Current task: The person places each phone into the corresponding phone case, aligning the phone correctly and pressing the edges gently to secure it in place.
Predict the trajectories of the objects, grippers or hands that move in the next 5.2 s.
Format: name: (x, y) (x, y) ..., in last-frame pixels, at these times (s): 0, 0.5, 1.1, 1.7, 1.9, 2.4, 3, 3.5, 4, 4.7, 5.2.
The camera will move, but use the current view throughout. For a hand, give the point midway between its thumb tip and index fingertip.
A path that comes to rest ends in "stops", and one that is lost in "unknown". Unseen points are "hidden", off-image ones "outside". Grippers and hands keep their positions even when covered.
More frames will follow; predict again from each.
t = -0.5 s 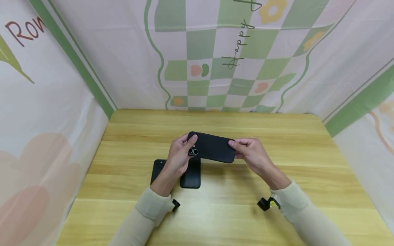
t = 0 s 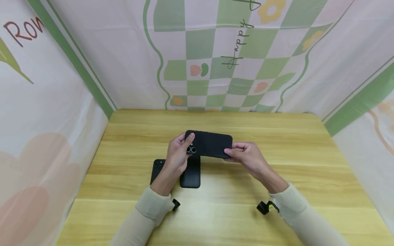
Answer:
black phone in black case: (209, 144) (208, 144) (209, 144) (210, 143) (210, 141) (209, 137) (219, 158) (223, 165) (224, 167) (224, 169) (222, 171)
left hand: (201, 132) (201, 132) (201, 132) (207, 133) (209, 133) (212, 137) (224, 153) (230, 160) (231, 161) (226, 162) (225, 160)
right hand: (235, 153) (233, 156) (234, 156) (235, 156) (234, 155) (228, 153) (234, 153) (238, 163) (239, 164) stops

